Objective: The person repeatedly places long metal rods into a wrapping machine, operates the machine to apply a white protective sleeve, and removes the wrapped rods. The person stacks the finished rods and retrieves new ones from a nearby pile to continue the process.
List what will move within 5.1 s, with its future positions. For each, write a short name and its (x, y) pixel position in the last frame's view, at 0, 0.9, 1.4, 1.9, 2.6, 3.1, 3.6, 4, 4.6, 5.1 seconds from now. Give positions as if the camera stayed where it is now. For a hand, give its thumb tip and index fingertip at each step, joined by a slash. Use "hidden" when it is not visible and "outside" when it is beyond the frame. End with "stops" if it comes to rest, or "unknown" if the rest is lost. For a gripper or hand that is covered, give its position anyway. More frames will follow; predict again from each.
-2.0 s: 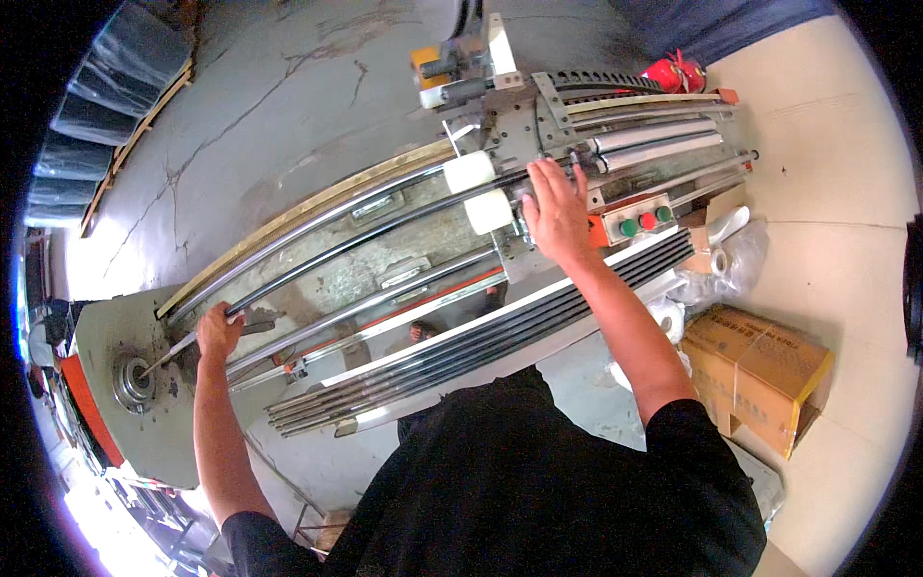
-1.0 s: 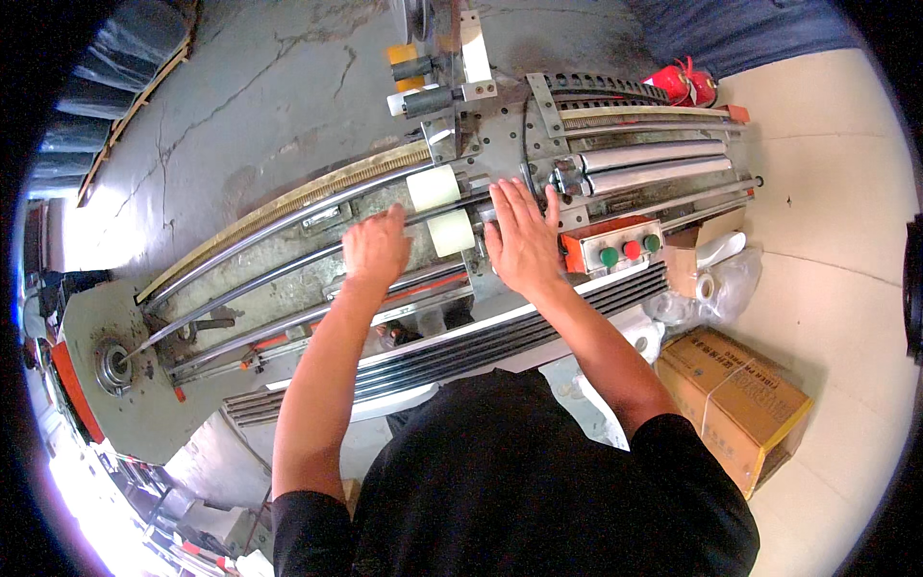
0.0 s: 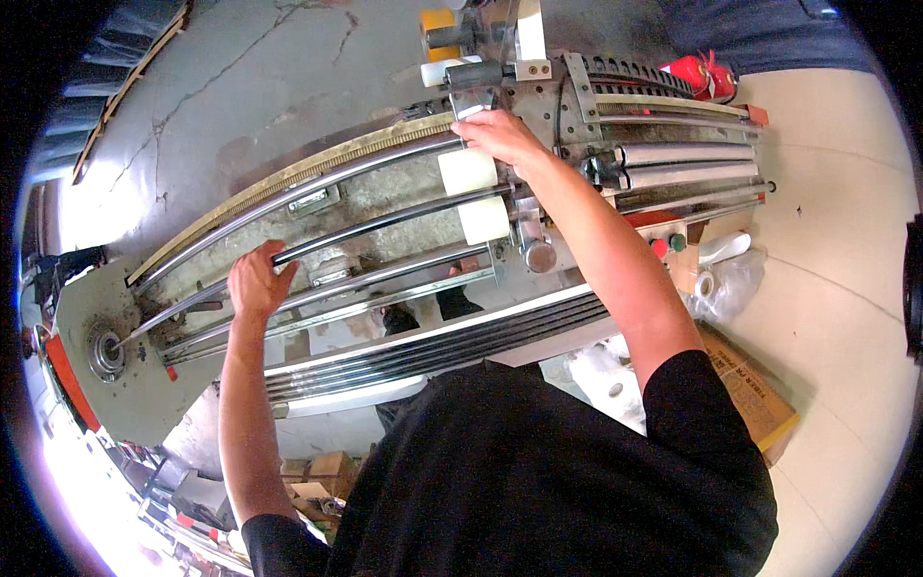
long dark wrapped metal rod: (343, 235) (327, 248) (337, 241) (339, 226) (332, 224) (326, 234) (303, 250) (312, 245) stops
small strip of white tape: (469, 114) (497, 157) (529, 281) hidden hidden (498, 254) (464, 206) (468, 208) (463, 183) (463, 176)
left hand: (292, 265)/(280, 248) (461, 235)/(454, 204) (467, 231)/(456, 186) (451, 222)/(439, 184) (458, 191)/(439, 141) (455, 188)/(439, 174) (464, 194)/(453, 181) (460, 193)/(456, 202) (447, 183)/(435, 173) (444, 188)/(431, 179)
right hand: (452, 131)/(457, 134) (502, 151)/(494, 157) (532, 280)/(521, 289) (554, 249)/(544, 227) (540, 239)/(540, 227) (490, 269)/(511, 257) (463, 212)/(481, 206) (470, 222)/(487, 215) (486, 170)/(473, 178) (489, 154)/(474, 166)

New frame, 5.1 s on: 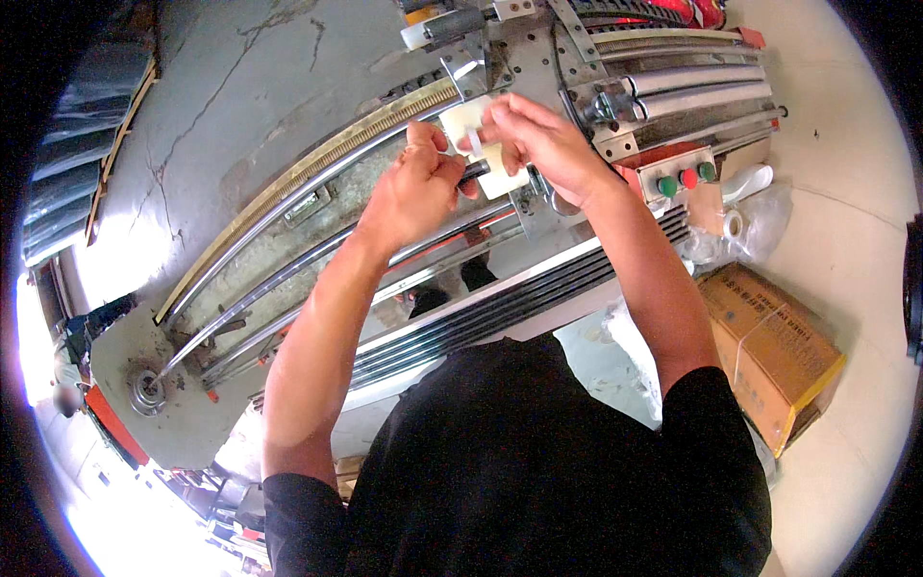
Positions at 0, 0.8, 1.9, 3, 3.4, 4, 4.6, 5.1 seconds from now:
long dark wrapped metal rod: (332, 242) (340, 241) (344, 238) (346, 250) (444, 310) (471, 347) (459, 350) hidden
bundle of dark wrapped rods: (476, 319) (476, 319) (476, 319) (476, 319) (476, 319) (476, 319) (476, 319) (381, 370)
small strip of white tape: (473, 140) (496, 209) hidden hidden hidden hidden hidden hidden
left hand: (457, 158)/(442, 152) (479, 170)/(474, 165) (464, 180)/(449, 177) (187, 325)/(193, 315) (328, 340)/(345, 334) (424, 359)/(432, 359) (342, 402)/(343, 401) (280, 408)/(260, 375)
right hand: (497, 111)/(484, 128) (489, 191)/(482, 191) (563, 220)/(564, 205) (371, 223)/(389, 255) (694, 209)/(676, 202) (677, 232)/(670, 241) (655, 250)/(657, 268) (536, 354)/(536, 355)

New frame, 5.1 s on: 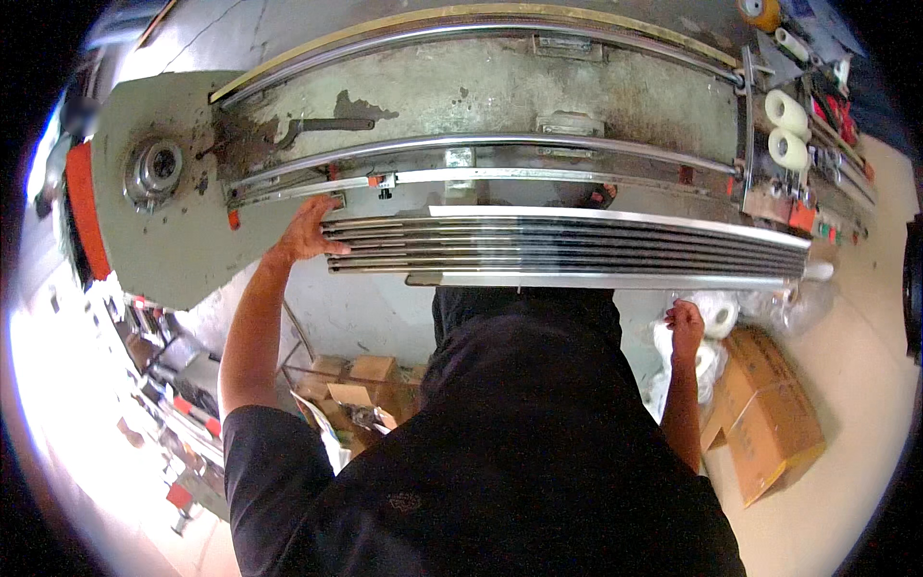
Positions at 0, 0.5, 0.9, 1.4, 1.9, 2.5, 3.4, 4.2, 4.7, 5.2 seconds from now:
bundle of dark wrapped rods: (555, 247) (571, 262) (569, 263) (574, 244) (570, 256) (588, 267) (238, 228) (160, 265) (159, 233) (146, 212)
left hand: (345, 250)/(335, 199) (369, 246)/(361, 255) (351, 273)/(356, 270) (325, 295)/(328, 274) (315, 343)/(321, 321) (331, 379)/(332, 358) (262, 414)/(256, 400) (222, 417)/(221, 408) (192, 391)/(193, 381) (148, 337)/(153, 335)
right hand: (678, 302)/(672, 304) (585, 343)/(582, 346) (570, 343)/(565, 341) (620, 315)/(609, 295) (701, 300)/(698, 249) (680, 343)/(701, 288) (105, 330)/(98, 305) (119, 333)/(120, 333) (120, 285)/(122, 284) (109, 217)/(113, 215)

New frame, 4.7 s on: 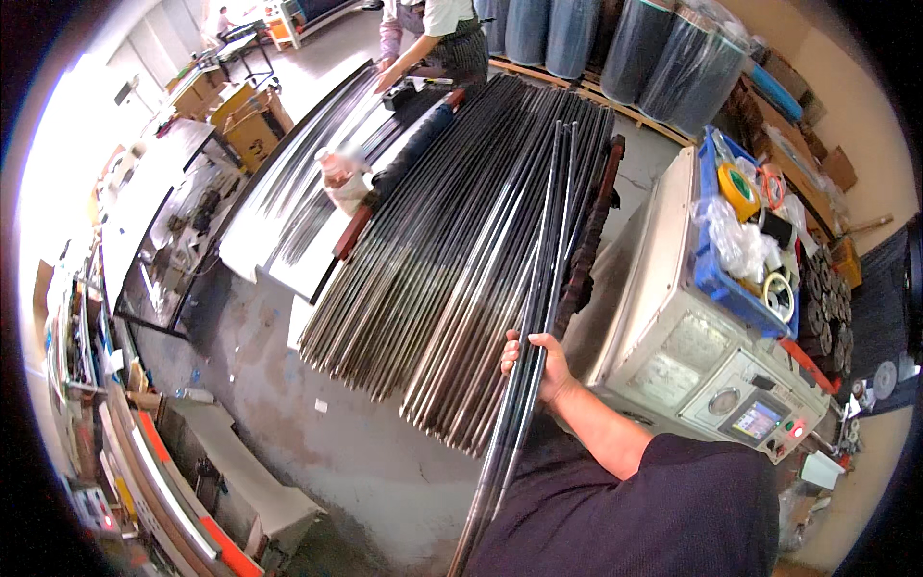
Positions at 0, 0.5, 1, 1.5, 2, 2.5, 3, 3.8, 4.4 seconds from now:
bundle of dark wrapped rods: (534, 325) (547, 265) (551, 248) (549, 262) (546, 273) (546, 298) (535, 283) hidden hidden
left hand: outside/(444, 570) (466, 471)/(463, 470) (485, 443)/(466, 433) (488, 443)/(472, 436) (494, 439)/(464, 430) (468, 422)/(434, 413) (483, 449)/(446, 460) (640, 560)/(640, 557) (705, 488)/(703, 488)
right hand: (533, 337)/(512, 333) (566, 218)/(546, 219) (567, 199)/(550, 201) (558, 222)/(574, 205) (555, 222)/(569, 204) (550, 224)/(567, 203) (513, 212)/(526, 184) outside outside

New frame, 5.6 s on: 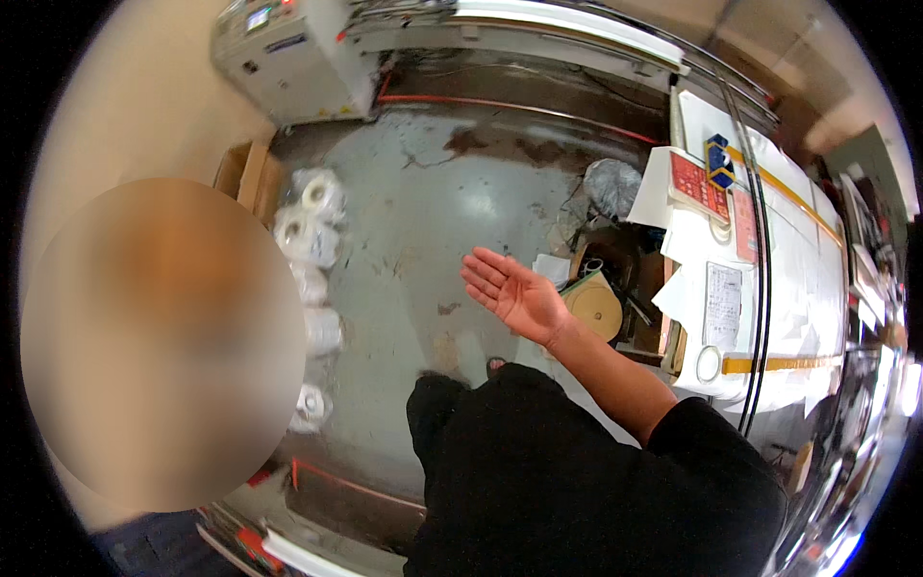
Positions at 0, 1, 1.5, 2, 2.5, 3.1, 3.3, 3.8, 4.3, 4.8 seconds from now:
long dark metal rod: (767, 238) (767, 238) (767, 238) (736, 219) (703, 256) (701, 236) (636, 280) (436, 349) (405, 380) (424, 462)
long dark metal rod: (757, 239) (757, 239) (757, 239) (723, 217) (700, 250) (692, 233) (628, 271) (429, 337) (404, 367) (423, 454)
left hand: (426, 464)/(428, 466) (468, 81)/(466, 84) (676, 60)/(669, 62) (710, 76)/(702, 83) (703, 72)/(695, 75) (685, 51)/(689, 48) (695, 83)/(701, 82) (700, 187)/(711, 191) (701, 369)/(697, 364) (663, 540)/(661, 523)
right hand: (505, 258)/(472, 255) (610, 148)/(605, 143) (740, 209)/(740, 207) (739, 260)/(734, 263) (743, 272)/(741, 271) (752, 192)/(749, 202) (700, 217)/(697, 228) (395, 361)/(397, 366) (341, 413)/(341, 411) (353, 503)/(353, 498)

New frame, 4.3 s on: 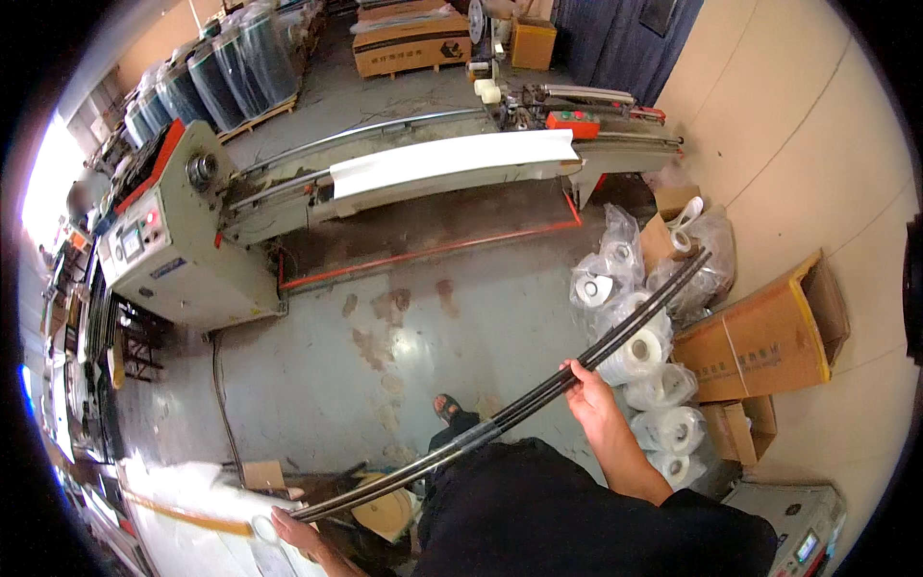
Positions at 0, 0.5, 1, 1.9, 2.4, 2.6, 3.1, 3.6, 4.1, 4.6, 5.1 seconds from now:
long dark metal rod: (526, 400) (475, 313) (449, 238) (445, 223) (420, 219) (422, 219) (447, 206) (511, 168) (520, 157) (509, 158) (514, 144)
long dark metal rod: (532, 408) (477, 315) (450, 237) (450, 237) (433, 247) (435, 251) (485, 234) stops
left hand: (271, 509)/(274, 506) (224, 329)/(233, 343) (234, 272)/(234, 285) (269, 218)/(272, 233) (285, 231)/(290, 244) (278, 230)/(279, 241) (280, 227)/(283, 223) (339, 164)/(340, 165) (374, 119)/(374, 120) (378, 112)/(374, 121) (454, 86)/(446, 92)
right hand: (574, 362)/(574, 361) (526, 264)/(527, 267) (478, 181)/(480, 184) (473, 192)/(489, 201) (400, 191)/(401, 184) (400, 202)/(400, 196) (408, 173)/(413, 168) (492, 107)/(492, 106) (521, 100)/(519, 94) (512, 94)/(512, 92) (511, 102)/(510, 96)

